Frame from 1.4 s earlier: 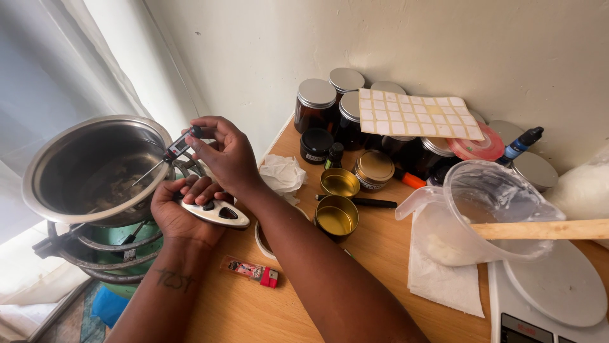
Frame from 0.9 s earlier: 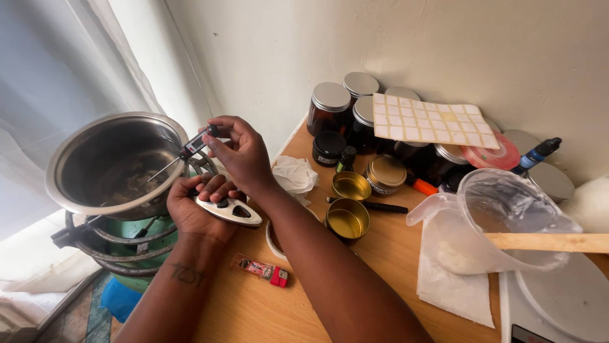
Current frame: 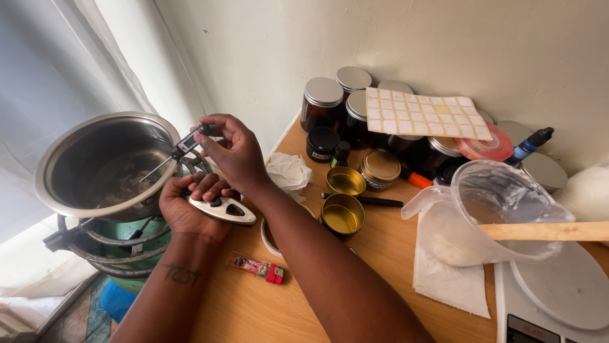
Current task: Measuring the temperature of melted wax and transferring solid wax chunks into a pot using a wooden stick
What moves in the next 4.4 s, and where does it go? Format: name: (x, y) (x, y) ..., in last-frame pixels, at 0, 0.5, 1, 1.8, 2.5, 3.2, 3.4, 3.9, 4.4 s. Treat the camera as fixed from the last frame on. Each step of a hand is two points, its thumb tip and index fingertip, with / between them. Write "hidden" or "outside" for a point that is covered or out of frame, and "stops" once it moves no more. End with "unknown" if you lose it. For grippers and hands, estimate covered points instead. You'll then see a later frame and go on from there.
digital probe thermometer: (186, 145) (186, 144) (185, 145) (185, 144) (185, 145) (188, 144) (191, 143) (192, 143) (197, 139)
steel saucepan with handle: (109, 167) (111, 166) (109, 167) (110, 167) (109, 166) (113, 166) (120, 166) stops
right hand: (196, 136)/(201, 120) (197, 137)/(202, 121) (198, 136)/(201, 121) (197, 137)/(201, 120) (197, 136)/(201, 120) (199, 136)/(203, 119) (201, 137)/(205, 118) (201, 136)/(203, 121) (208, 130)/(212, 117)

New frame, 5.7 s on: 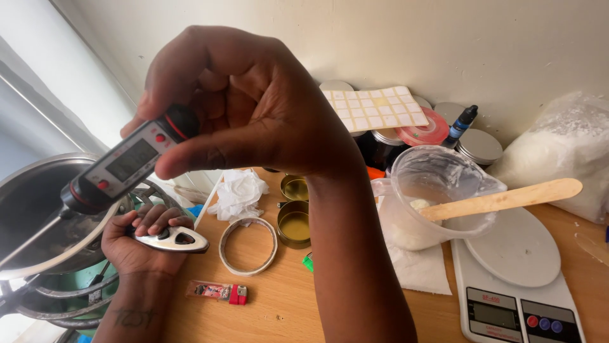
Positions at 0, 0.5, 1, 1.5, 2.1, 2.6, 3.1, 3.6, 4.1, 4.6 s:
digital probe thermometer: (119, 169) (104, 147) (75, 160) (111, 93) (127, 176) stops
right hand: (168, 175)/(164, 104) (159, 161)/(168, 96) (118, 176)/(120, 116) (139, 86)/(155, 69) (135, 173)/(137, 151) (135, 171)/(136, 148) (137, 169)/(139, 148) (135, 168)/(137, 148) (137, 167)/(138, 147) (138, 163)/(137, 144)

